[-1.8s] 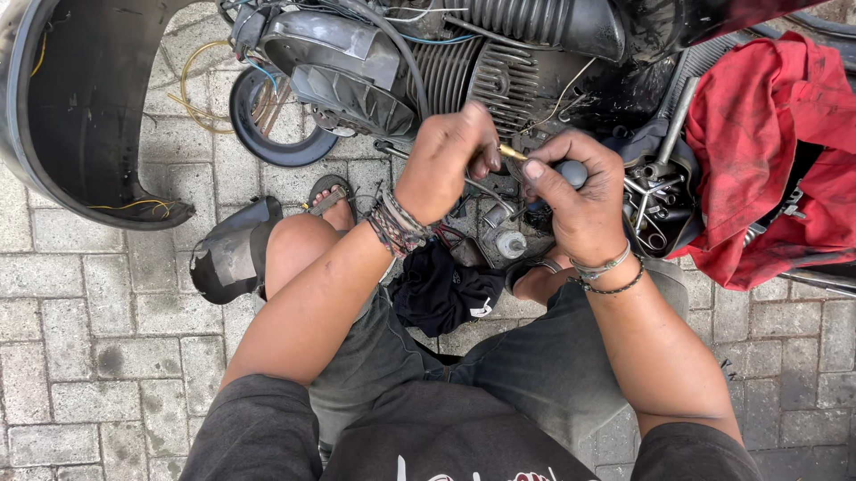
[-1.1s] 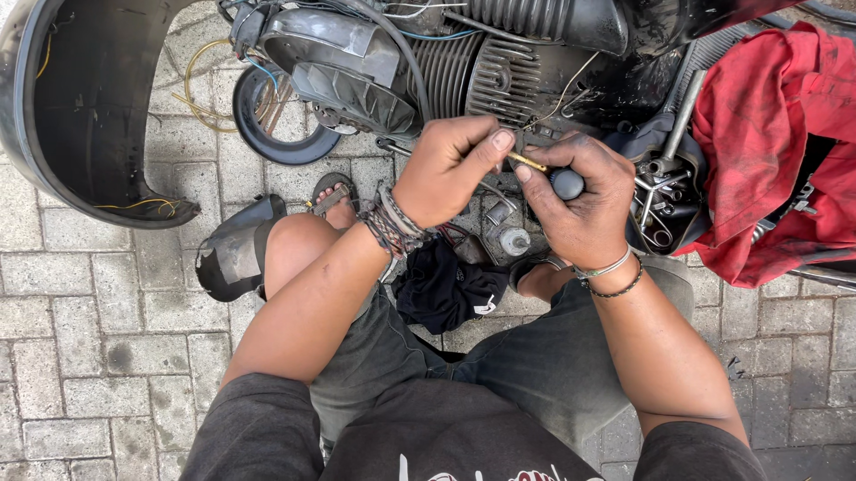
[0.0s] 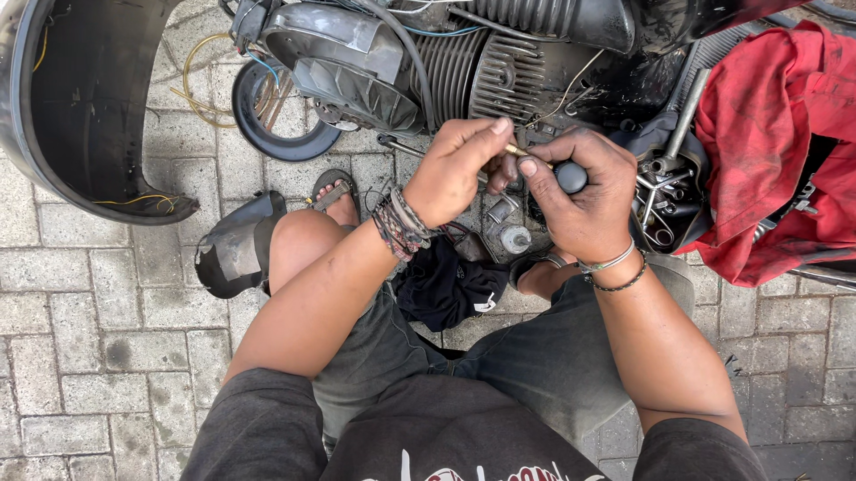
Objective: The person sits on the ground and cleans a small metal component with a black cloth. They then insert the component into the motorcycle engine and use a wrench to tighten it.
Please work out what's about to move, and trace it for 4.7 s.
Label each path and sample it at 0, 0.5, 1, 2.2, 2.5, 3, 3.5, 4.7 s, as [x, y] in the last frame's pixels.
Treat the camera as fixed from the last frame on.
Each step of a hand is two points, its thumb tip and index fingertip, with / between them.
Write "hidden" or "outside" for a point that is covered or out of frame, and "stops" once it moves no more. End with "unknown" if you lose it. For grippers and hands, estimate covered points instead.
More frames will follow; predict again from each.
left hand: [503, 123]/[517, 169] [492, 109]/[510, 162] [496, 116]/[513, 157] [502, 116]/[511, 155] [504, 115]/[507, 156] [501, 118]/[512, 146] [510, 134]/[508, 126] [521, 144]/[505, 157]

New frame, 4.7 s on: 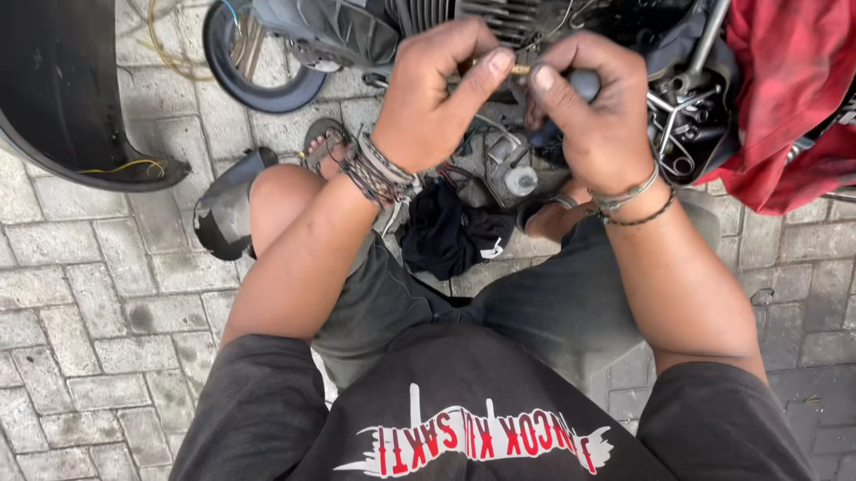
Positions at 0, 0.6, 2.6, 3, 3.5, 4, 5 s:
small brass carburetor jet: [520, 69] [449, 149] [427, 172] [439, 180] [571, 303] [571, 179] [595, 144]
screwdriver with black and blue handle: [572, 96] [518, 148] hidden hidden hidden hidden hidden
black cloth: [452, 234] [452, 234] [459, 242] [462, 263] [593, 248] [592, 144] [590, 126]
left hand: [506, 57]/[492, 79] [442, 141]/[438, 137] [420, 175]/[418, 172] [426, 186]/[428, 174] [529, 298]/[547, 273] [535, 168]/[544, 154] [567, 144]/[555, 142]
right hand: [532, 67]/[535, 88] [499, 142]/[506, 126] [485, 234]/[488, 232] [501, 241]/[481, 245] [677, 189]/[630, 180] [637, 131]/[601, 124] [615, 114]/[594, 104]

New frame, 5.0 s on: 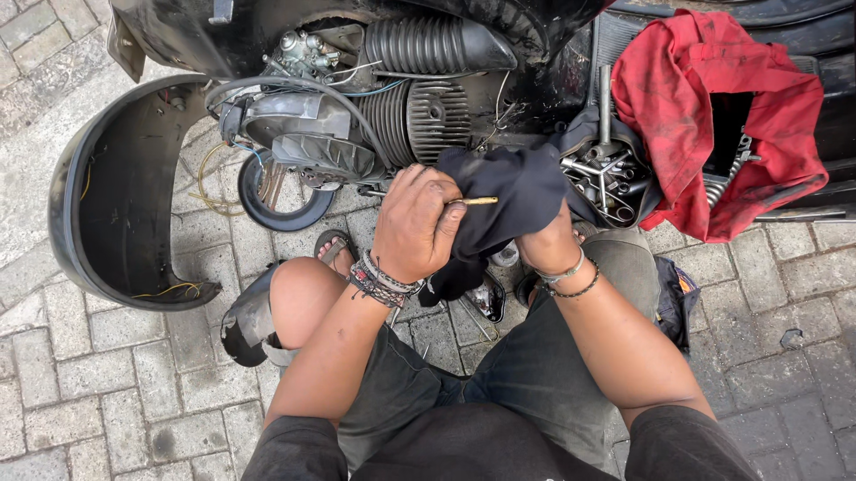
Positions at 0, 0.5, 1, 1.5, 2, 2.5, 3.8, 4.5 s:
left hand: [458, 202]/[458, 205] [457, 202]/[454, 212] [469, 199]/[465, 198] [463, 192]/[464, 186] [450, 189]/[459, 195] [467, 199]/[470, 195] [447, 194]/[465, 202] [442, 186]/[463, 206]
right hand: [521, 188]/[506, 184] [510, 201]/[500, 196] [495, 200]/[486, 190] [503, 197]/[498, 187] [499, 201]/[498, 209] [499, 195]/[496, 205] [515, 183]/[502, 175] [509, 218]/[497, 207]

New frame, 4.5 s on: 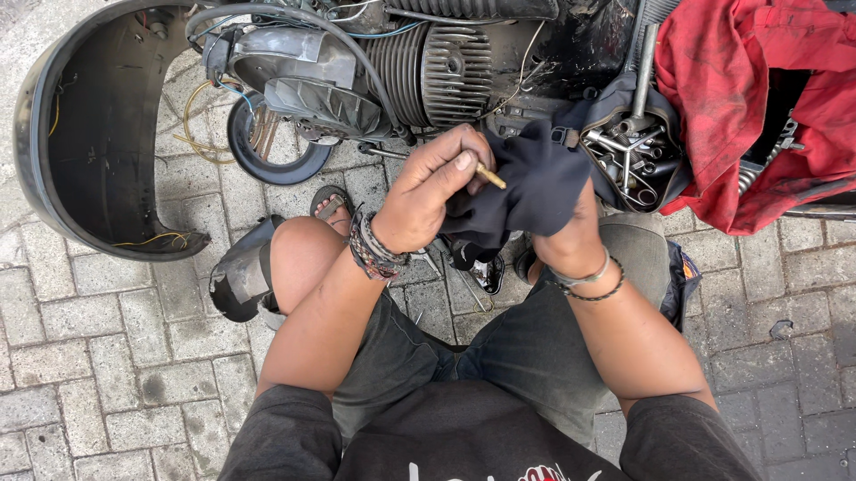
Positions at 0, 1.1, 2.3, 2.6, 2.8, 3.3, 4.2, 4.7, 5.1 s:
small brass carburetor jet: [491, 176] [487, 203] [494, 182] [488, 164] [479, 158] [482, 159] [487, 162] [493, 156] [500, 171]
black cloth: [528, 184] [540, 193] [538, 180] [520, 178] [519, 174] [507, 176] [526, 146] stops
left hand: [468, 153]/[489, 178] [479, 175]/[490, 208] [471, 156]/[483, 178] [467, 150]/[470, 169] [444, 130]/[460, 171] [461, 149]/[453, 181] [490, 170]/[489, 160] [486, 160]/[502, 165] [486, 172]/[512, 172]
right hand: [537, 195]/[524, 181] [501, 212]/[500, 194] [493, 178]/[510, 158] [518, 181]/[532, 208] [506, 174]/[512, 192] [499, 182]/[487, 187] [509, 168]/[511, 161] [538, 149]/[526, 173] [534, 147]/[522, 166]

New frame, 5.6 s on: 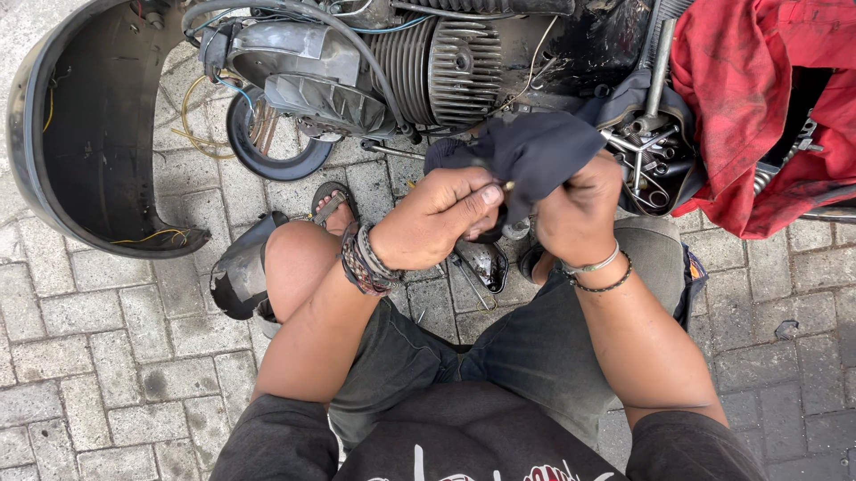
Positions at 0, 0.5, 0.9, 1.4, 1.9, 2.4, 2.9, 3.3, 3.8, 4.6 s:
small brass carburetor jet: [507, 186] [506, 177] [505, 169] [509, 169] [507, 161] [513, 179] [535, 361] [482, 173] hidden hidden
black cloth: [528, 154] [531, 156] [534, 160] [541, 158] [543, 158] [539, 151] [538, 165] [546, 157] [519, 144] [465, 220]
left hand: [494, 184]/[498, 218] [495, 180]/[502, 210] [488, 177]/[501, 217] [493, 177]/[494, 226] [485, 161]/[490, 214] [505, 181]/[515, 181] [535, 344]/[572, 328] [480, 176]/[503, 166] [494, 174]/[488, 190] [461, 163]/[464, 193]
right hand: [522, 161]/[525, 190] [518, 156]/[522, 177] [532, 155]/[531, 175] [553, 145]/[543, 170] [587, 124]/[564, 160] [581, 132]/[551, 158] [595, 141]/[581, 167] [594, 142]/[583, 172] [522, 155]/[523, 172] [473, 135]/[475, 142]

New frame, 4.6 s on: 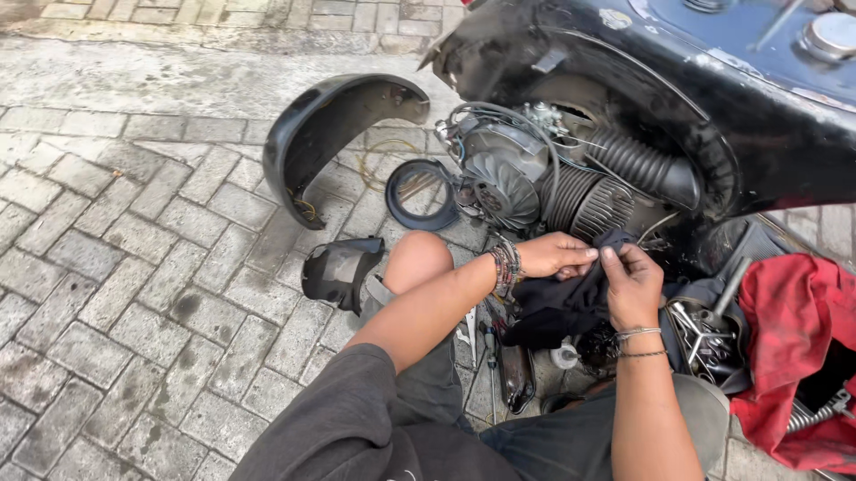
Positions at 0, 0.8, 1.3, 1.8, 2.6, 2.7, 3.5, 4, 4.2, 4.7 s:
small brass carburetor jet: hidden hidden hidden hidden hidden [620, 233] [627, 226] [606, 245] [618, 240] [597, 248]
black cloth: [568, 297] [538, 317] [552, 312] [552, 310] [580, 285] [596, 270] [607, 261] [581, 270] [586, 272] [576, 273]
left hand: [596, 252]/[586, 272] [564, 252]/[553, 277] [575, 272]/[575, 279] [570, 249]/[567, 265] [592, 236]/[578, 253] [607, 238]/[592, 260] [614, 229]/[598, 259] [623, 211]/[630, 206] [620, 218]/[637, 213] [600, 230]/[610, 226]
right hand: [607, 244]/[606, 249] [581, 257]/[573, 261] [577, 266]/[580, 256] [581, 254]/[579, 247] [607, 223]/[607, 218] [644, 224]/[626, 226] [647, 239]/[631, 239] [620, 236]/[607, 237] [617, 233]/[600, 232] [594, 245]/[587, 252]

